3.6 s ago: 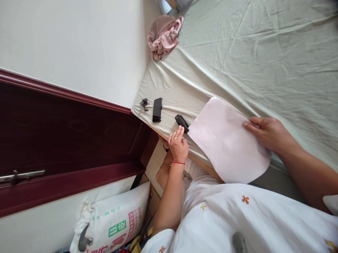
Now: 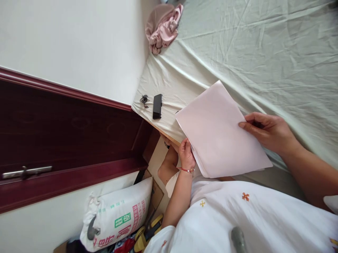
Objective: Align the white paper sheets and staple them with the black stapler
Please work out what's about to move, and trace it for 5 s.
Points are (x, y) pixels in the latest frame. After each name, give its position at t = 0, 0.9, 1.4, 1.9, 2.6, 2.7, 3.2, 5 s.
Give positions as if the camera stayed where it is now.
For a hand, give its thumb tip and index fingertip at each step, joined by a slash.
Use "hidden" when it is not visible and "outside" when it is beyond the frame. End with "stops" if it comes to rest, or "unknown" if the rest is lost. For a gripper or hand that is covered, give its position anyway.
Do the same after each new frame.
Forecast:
stack of white paper sheets: (221, 132) (223, 138) (222, 137) (224, 135) (224, 138) (223, 138) (222, 140) (200, 123)
left hand: (189, 140)/(190, 140) (191, 140)/(187, 143) (188, 140)/(190, 140) (190, 140)/(189, 144) (192, 144)/(191, 139) (191, 141)/(191, 141) (190, 139)/(191, 141) (178, 133)/(183, 128)

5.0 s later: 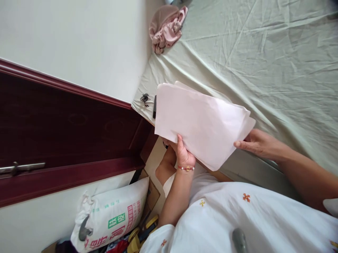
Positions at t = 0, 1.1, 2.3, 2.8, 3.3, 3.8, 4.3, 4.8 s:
stack of white paper sheets: (202, 124) (216, 137) (216, 145) (213, 125) (209, 126) (204, 121) (217, 144) (226, 144)
left hand: (179, 133)/(184, 128) (170, 149)/(166, 142) (181, 146)/(182, 138) (183, 142)/(181, 138) (187, 145)/(183, 137) (174, 136)/(177, 133) (183, 144)/(179, 149) (189, 137)/(189, 141)
right hand: (231, 143)/(226, 135) (239, 144)/(240, 139) (236, 145)/(228, 137) (232, 138)/(232, 135) (232, 143)/(230, 141) (234, 133)/(236, 133) (243, 123)/(245, 106) (242, 125)/(240, 131)

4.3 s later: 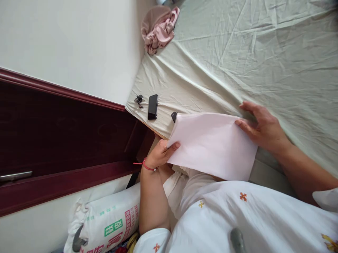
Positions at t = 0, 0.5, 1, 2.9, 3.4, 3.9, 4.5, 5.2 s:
stack of white paper sheets: (212, 144) (221, 144) (224, 142) (226, 124) (226, 118) (172, 120) (183, 119) (185, 115)
black stapler: (174, 117) (174, 117) (174, 117) (169, 114) (157, 111) hidden hidden hidden
left hand: (179, 145)/(175, 150) (185, 138)/(185, 141) (184, 135)/(179, 135) (179, 125)/(178, 120) (171, 116)/(171, 111) (154, 132)/(169, 133) (162, 128)/(167, 131) (161, 130)/(158, 124)
right hand: (237, 122)/(238, 106) (236, 125)/(235, 130) (242, 123)/(239, 128) (254, 113)/(252, 114) (249, 107)/(252, 108) unknown

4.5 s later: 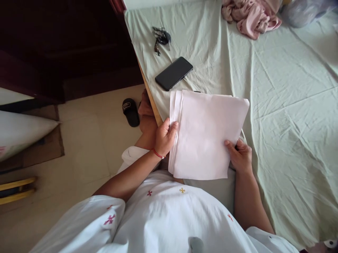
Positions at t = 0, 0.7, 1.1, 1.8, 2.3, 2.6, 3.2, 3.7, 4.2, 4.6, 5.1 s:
stack of white paper sheets: (206, 135) (214, 136) (212, 136) (211, 133) (215, 130) (205, 134) (210, 133) (212, 130) (215, 131) (212, 131) (209, 134)
left hand: (179, 122)/(177, 126) (179, 127)/(175, 110) (178, 123)/(182, 123) (183, 126)/(176, 131) (181, 126)/(173, 113) (182, 127)/(185, 128) (181, 126)/(180, 131) (180, 125)/(178, 125) (180, 126)/(186, 127) (181, 126)/(180, 117) (182, 127)/(184, 126)
right hand: (226, 142)/(225, 140) (245, 139)/(244, 136) (239, 139)/(238, 137) (233, 139)/(236, 141) (246, 138)/(247, 132) unknown

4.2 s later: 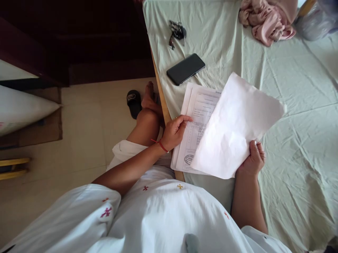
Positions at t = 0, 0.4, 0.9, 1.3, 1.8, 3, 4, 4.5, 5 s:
stack of white paper sheets: (220, 129) (217, 130) (214, 131) (214, 131) (212, 131) (213, 134) (211, 136) stops
left hand: (187, 120)/(192, 122) (188, 120)/(188, 112) (189, 121)/(190, 122) (189, 121)/(184, 127) (191, 123)/(187, 122) (190, 121)/(184, 126) (188, 120)/(182, 128) (190, 121)/(180, 129) (190, 123)/(186, 127)
right hand: (256, 141)/(254, 137) (252, 140)/(248, 140) (238, 140)/(236, 144) (235, 141)/(235, 146) (239, 139)/(244, 132) (238, 139)/(236, 140) (237, 139)/(239, 136) (238, 139)/(239, 138) (236, 140)/(236, 138)

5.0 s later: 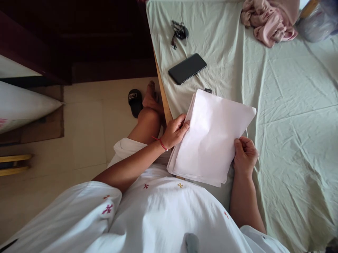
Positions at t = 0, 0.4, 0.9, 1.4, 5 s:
left hand: (191, 122)/(188, 126) (191, 120)/(184, 128) (191, 120)/(183, 128) (194, 122)/(184, 127) (185, 125)/(178, 131)
right hand: (237, 139)/(237, 138) (239, 138)/(238, 141) (238, 139)/(238, 142) (236, 139)/(236, 141) (241, 143)/(254, 135)

